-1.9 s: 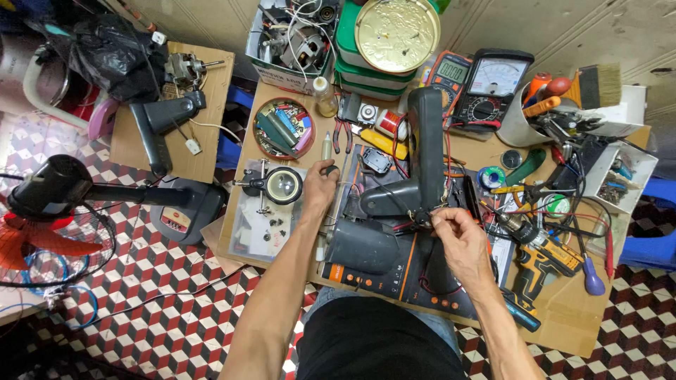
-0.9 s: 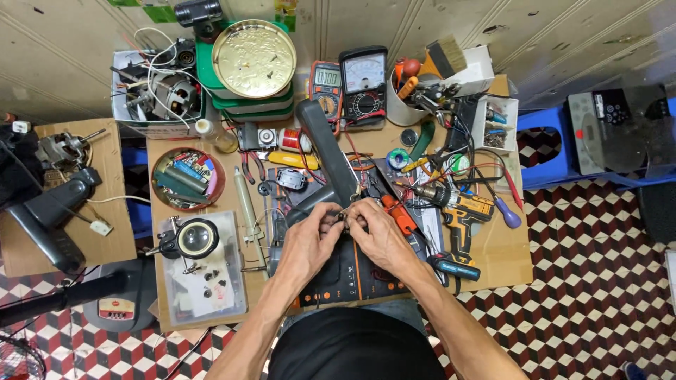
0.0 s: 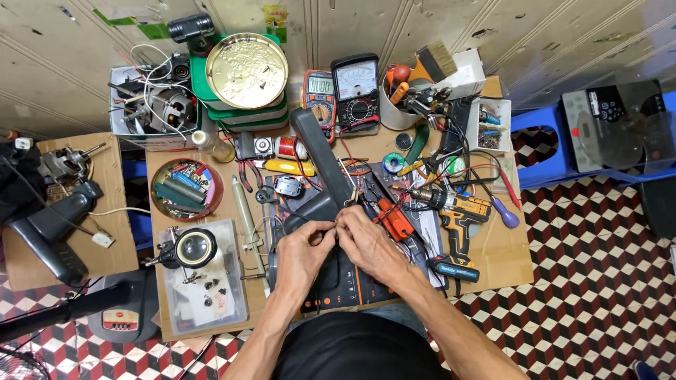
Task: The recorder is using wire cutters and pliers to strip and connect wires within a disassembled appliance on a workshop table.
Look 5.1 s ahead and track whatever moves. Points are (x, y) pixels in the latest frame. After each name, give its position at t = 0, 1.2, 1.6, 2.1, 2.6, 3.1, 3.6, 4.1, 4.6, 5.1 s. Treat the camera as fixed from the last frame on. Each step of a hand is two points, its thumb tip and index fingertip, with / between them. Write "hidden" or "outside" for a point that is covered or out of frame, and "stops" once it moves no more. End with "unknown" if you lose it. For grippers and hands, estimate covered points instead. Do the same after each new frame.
orange-handled long-nose pliers: hidden (432, 160) (452, 156) (437, 155) (437, 181) (485, 213) (449, 227) (431, 222) (452, 219) (383, 200)
left hand: (332, 233)/(329, 222) (318, 228)/(320, 225) (323, 231)/(324, 227) (319, 228)/(321, 224) (321, 228)/(322, 225) (323, 229)/(323, 225) (324, 234)/(326, 227) (320, 232)/(321, 219) (333, 234)/(322, 215) (340, 233)/(326, 212)
right hand: (341, 232)/(344, 224) (425, 176)/(429, 169) (442, 157)/(444, 167) (430, 192)/(434, 186) (446, 187)/(448, 188) (472, 256)/(466, 229) (452, 253)/(444, 241) (453, 295)/(414, 271) (427, 242)/(440, 249) (366, 215)/(366, 211)

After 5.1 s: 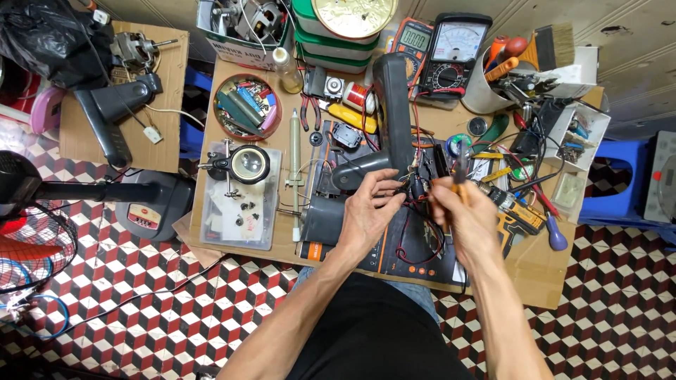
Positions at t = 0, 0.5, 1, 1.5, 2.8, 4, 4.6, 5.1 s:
orange-handled long-nose pliers: (459, 179) (445, 182) (441, 185) (444, 186) (414, 186) (408, 189) (406, 190) (402, 192)
small black wired switch: (405, 185) (411, 188) (415, 188) (414, 189) (387, 196) (384, 205) (388, 196) (391, 202)
left hand: (402, 198)/(394, 172) (409, 202)/(401, 174) (409, 203)/(407, 183) (408, 203)/(408, 182) (388, 201)/(381, 190) (380, 195)/(380, 195) (383, 197)/(382, 189) (390, 198)/(392, 186)
right hand: (436, 189)/(436, 185) (426, 184)/(425, 186) (426, 192)/(423, 192) (428, 195)/(425, 193) (395, 194)/(394, 194) (396, 198)/(391, 200) (393, 199)/(393, 200) (400, 202)/(404, 194)

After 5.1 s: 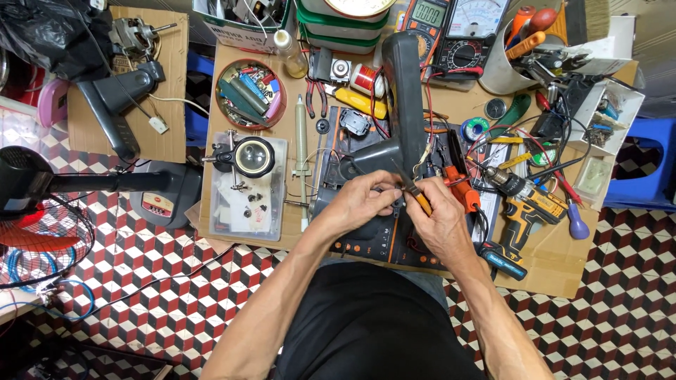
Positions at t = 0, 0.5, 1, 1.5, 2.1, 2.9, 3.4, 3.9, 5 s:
orange-handled long-nose pliers: (411, 187) (410, 193) (403, 204) (438, 230) (425, 238) (427, 234) stops
left hand: (398, 192)/(401, 179) (401, 200)/(401, 193) (400, 208)/(397, 192) (403, 206)/(398, 199) (403, 210)/(402, 202) (405, 207)/(404, 197) (406, 208)/(407, 197) (406, 206)/(407, 195) (406, 198)/(409, 195)
right hand: (408, 197)/(413, 189) (411, 203)/(412, 191) (412, 214)/(413, 199) (435, 244)/(434, 263) (423, 252)/(424, 246) (422, 247)/(425, 236) (423, 247)/(408, 247) (420, 247)/(407, 250) (414, 244)/(412, 242)

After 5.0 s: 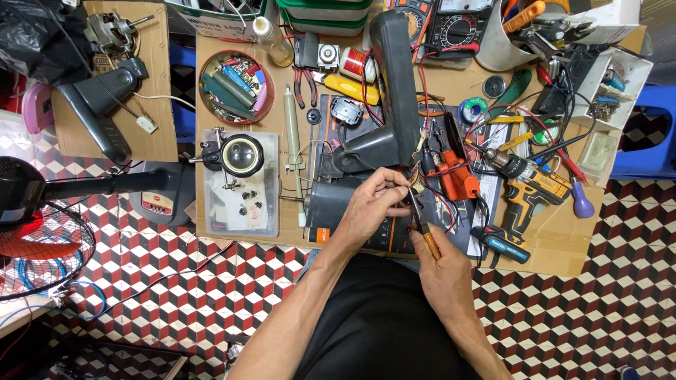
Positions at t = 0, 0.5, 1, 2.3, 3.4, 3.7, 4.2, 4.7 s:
orange-handled long-nose pliers: (421, 224) (421, 223) (424, 224) (427, 220) (437, 189) (438, 190) (437, 191) (436, 197)
right hand: (414, 236)/(411, 233) (418, 237)/(409, 243) (431, 239)/(413, 244) (424, 233)/(410, 237) (454, 206)/(442, 176) (458, 205)/(443, 177) (458, 204)/(442, 181) (456, 216)/(445, 189)

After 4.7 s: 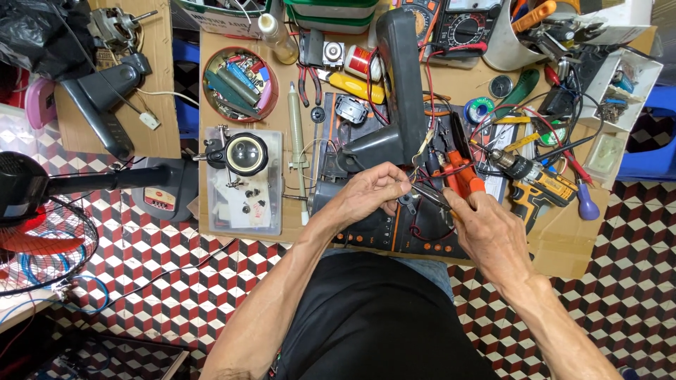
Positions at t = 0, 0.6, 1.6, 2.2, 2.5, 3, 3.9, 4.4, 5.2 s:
small black wired switch: (406, 196) (409, 192) (411, 193) (410, 192) (405, 191) (401, 183) (386, 183) stops
left hand: (408, 186)/(408, 186) (410, 187)/(413, 182) (407, 184)/(407, 183) (401, 182)/(407, 178) (396, 184)/(400, 181) (406, 195)/(410, 175) (395, 188)/(396, 161) stops
right hand: (457, 217)/(447, 190) (452, 221)/(446, 196) (462, 211)/(453, 186) (459, 205)/(449, 182) (470, 203)/(451, 180) (450, 204)/(443, 182) (438, 207)/(439, 193) (432, 208)/(432, 202) (433, 208)/(433, 201)

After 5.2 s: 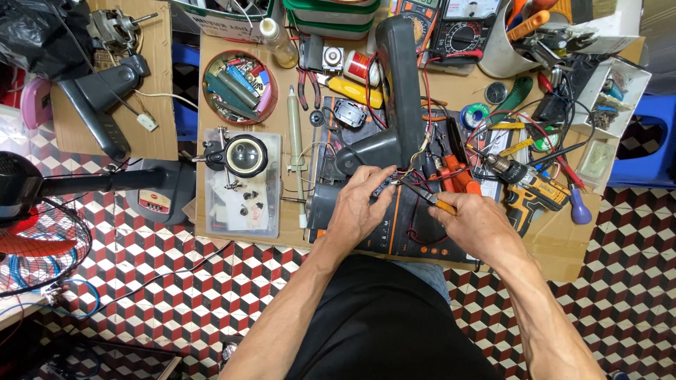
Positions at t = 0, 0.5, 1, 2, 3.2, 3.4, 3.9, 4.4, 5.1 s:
orange-handled long-nose pliers: (431, 197) (430, 197) (426, 194) (419, 167) (411, 160) (409, 159) (409, 161) (412, 162) (413, 169)
right hand: (432, 210)/(431, 203) (432, 210)/(432, 201) (440, 212)/(438, 190) (408, 173)/(404, 186) (402, 173)/(398, 179) (400, 174)/(398, 181) (400, 176)/(396, 184) (401, 178)/(396, 183) (408, 180)/(411, 178)

